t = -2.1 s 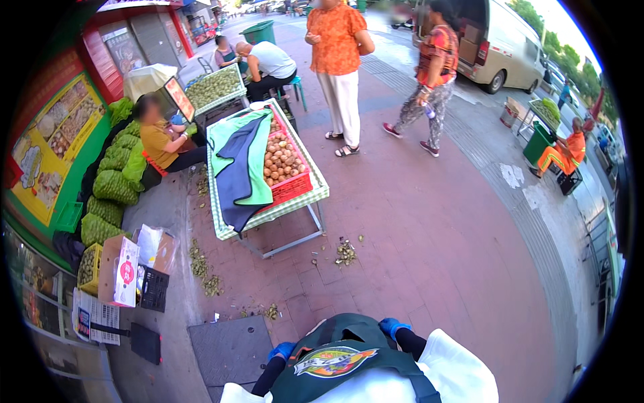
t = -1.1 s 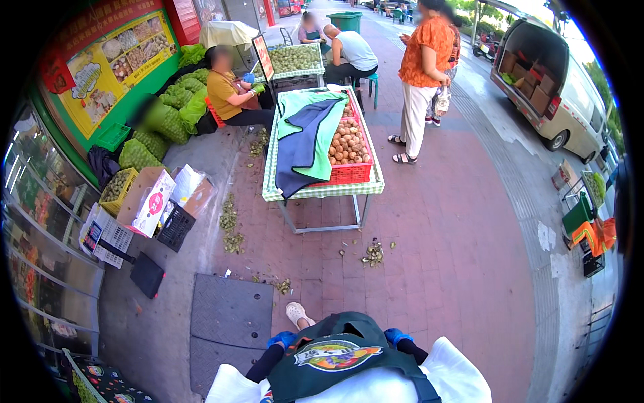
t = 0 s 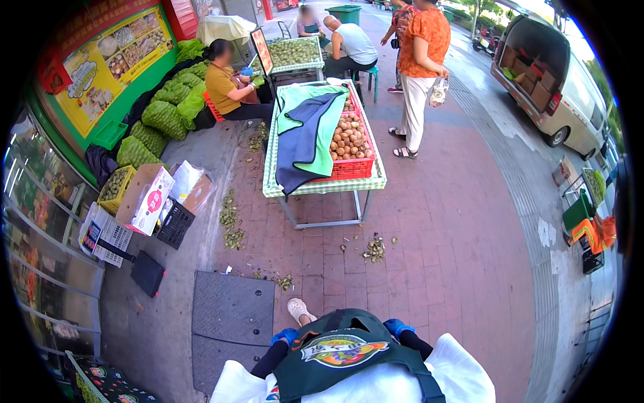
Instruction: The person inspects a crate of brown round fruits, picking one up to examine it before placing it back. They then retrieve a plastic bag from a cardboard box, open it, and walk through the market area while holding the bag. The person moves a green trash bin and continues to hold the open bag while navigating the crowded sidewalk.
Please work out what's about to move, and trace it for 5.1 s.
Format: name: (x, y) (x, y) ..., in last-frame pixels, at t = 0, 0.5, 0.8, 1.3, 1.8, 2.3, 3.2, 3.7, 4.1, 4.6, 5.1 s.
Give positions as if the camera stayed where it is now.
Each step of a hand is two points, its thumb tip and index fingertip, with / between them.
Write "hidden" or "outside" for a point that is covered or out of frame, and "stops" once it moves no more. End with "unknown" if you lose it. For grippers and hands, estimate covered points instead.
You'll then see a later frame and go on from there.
clear plastic bag with red print: hidden hidden hidden hidden (142, 199) (142, 199) (142, 199) (142, 199) (141, 195) (125, 169) (100, 160)
left hand: (302, 335)/(299, 336) (301, 343)/(297, 343) (288, 350)/(285, 350) (264, 328)/(265, 331) (239, 353)/(248, 358) (224, 349)/(229, 354) (141, 336)/(144, 340) (114, 316)/(118, 317) (104, 321)/(106, 323) (102, 286)/(105, 291) (102, 255)/(104, 255)
right hand: (383, 324)/(382, 327) (380, 336)/(380, 337) (379, 329)/(379, 331) (360, 315)/(364, 316) (263, 284)/(265, 285) (229, 270)/(236, 270) (147, 252)/(153, 253) (144, 215)/(145, 214) (152, 208)/(153, 206) (140, 171)/(142, 171) (109, 166)/(111, 165)

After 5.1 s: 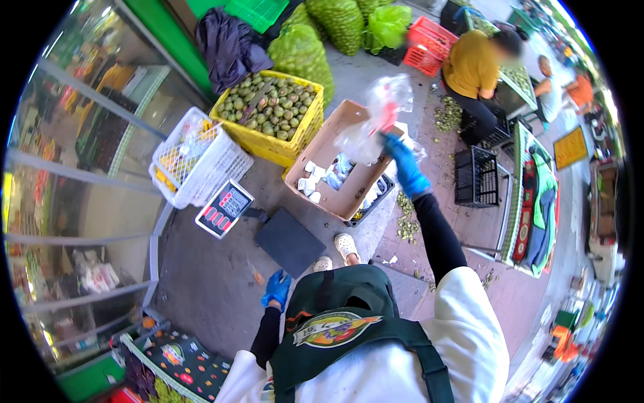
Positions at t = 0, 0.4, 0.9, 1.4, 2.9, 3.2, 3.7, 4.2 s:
clear plastic bag with red print: (374, 119) (355, 224) (424, 309) (397, 343) (402, 331) (407, 322) (451, 267) (502, 374)
left hand: (288, 277)/(281, 270) (352, 262)/(352, 249) (404, 303)/(403, 302) (327, 250)/(325, 248) (348, 181)/(344, 179) (363, 160)/(362, 162) (427, 245)/(443, 224) (500, 341)/(536, 323)
right hand: (389, 144)/(381, 134) (358, 268)/(363, 256) (398, 326)/(421, 312) (391, 350)/(395, 343) (405, 349)/(406, 350) (407, 344)/(409, 342) (440, 297)/(445, 289) (477, 385)/(492, 382)

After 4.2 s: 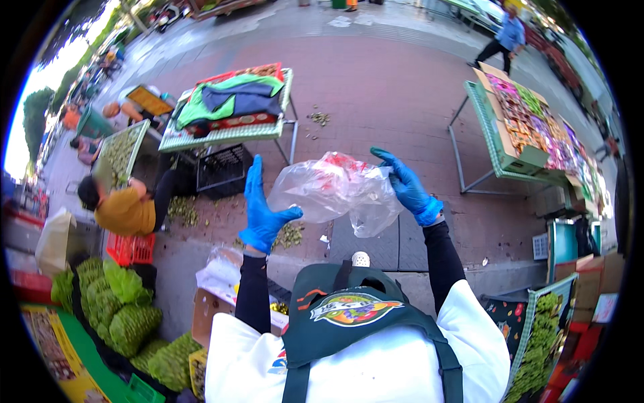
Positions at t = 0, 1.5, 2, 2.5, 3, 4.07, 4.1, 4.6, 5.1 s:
clear plastic bag with red print: (337, 189) (280, 222) (236, 238) (237, 221) (237, 266) (268, 330) (269, 329) (277, 350) (281, 347)
left hand: (302, 207)/(261, 162) (236, 236)/(229, 226) (205, 275)/(201, 264) (226, 262)/(200, 266) (232, 321)/(225, 318) (248, 391)/(237, 395) (251, 395)/(240, 400) outside outside
right hand: (385, 176)/(375, 154) (324, 169)/(322, 167) (275, 197)/(271, 194) (262, 170)/(256, 167) (234, 203)/(226, 204) (259, 231)/(266, 242) (265, 236)/(276, 252) (279, 279)/(276, 283) (259, 253)/(257, 257)

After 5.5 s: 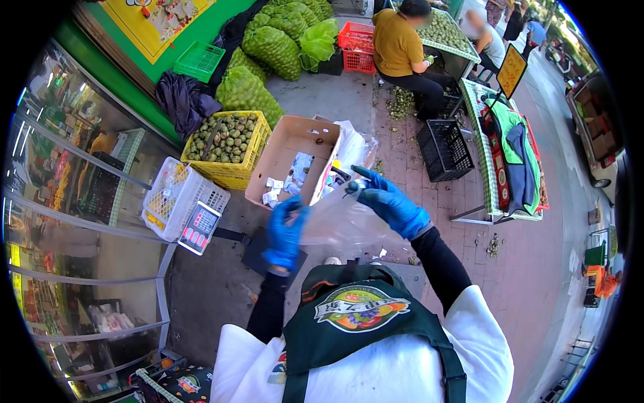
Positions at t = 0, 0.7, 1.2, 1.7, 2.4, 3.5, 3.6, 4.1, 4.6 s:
clear plastic bag with red print: (340, 220) (381, 220) (366, 207) (391, 193) (425, 211) (379, 228) (375, 229) (351, 227) (358, 235)
left hand: (308, 212)/(297, 200) (347, 205)/(345, 203) (342, 199)/(336, 181) (344, 228)/(344, 209) (365, 239)/(363, 229) (279, 225)/(280, 224) (274, 217)/(278, 218) (258, 200)/(261, 200) (313, 203)/(318, 195)
right hand: (367, 193)/(357, 170) (370, 198)/(368, 178) (360, 203)/(354, 188) (353, 230)/(352, 214) (382, 239)/(381, 215) (486, 208)/(483, 201) (481, 213)/(477, 207) (457, 216)/(455, 211) (380, 219)/(397, 179)

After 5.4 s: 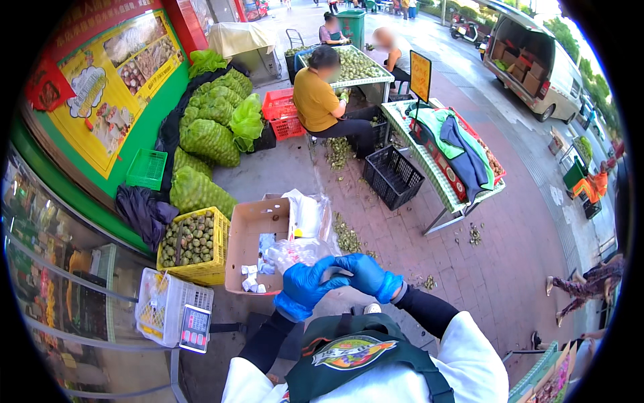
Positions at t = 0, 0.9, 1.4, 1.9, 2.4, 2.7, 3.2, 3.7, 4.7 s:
clear plastic bag with red print: (304, 254) (404, 310) (447, 333) (465, 320) (456, 297) (449, 299) (415, 273) (446, 281) (507, 264)
left hand: (337, 275)/(332, 262) (383, 274)/(385, 267) (336, 299)/(339, 290) (382, 330)/(390, 324) (380, 273)/(391, 278) (436, 289)/(446, 281) (453, 302)/(456, 296) (455, 306)/(458, 299) (525, 281)/(525, 277)
right hand: (336, 280)/(329, 266) (458, 290)/(477, 260) (504, 308)/(505, 300) (536, 312)/(535, 303) (520, 308)/(518, 301) (475, 308)/(490, 288) (466, 310)/(480, 291) (473, 308)/(486, 293) (532, 281)/(537, 268)

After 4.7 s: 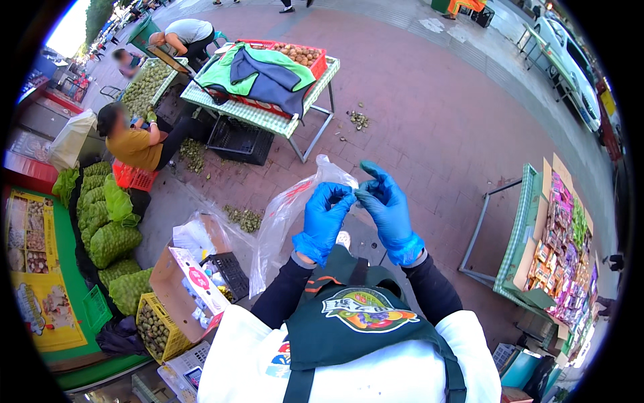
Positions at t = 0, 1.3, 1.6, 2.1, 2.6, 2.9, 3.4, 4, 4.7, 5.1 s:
clear plastic bag with red print: (287, 210) (342, 22) outside outside outside outside outside outside outside outside
left hand: (351, 200)/(349, 193) (380, 25)/(378, 25) outside outside outside outside outside outside outside outside
right hand: (361, 194)/(366, 165) (382, 19)/(377, 17) outside outside outside outside outside outside outside outside/(202, 0)

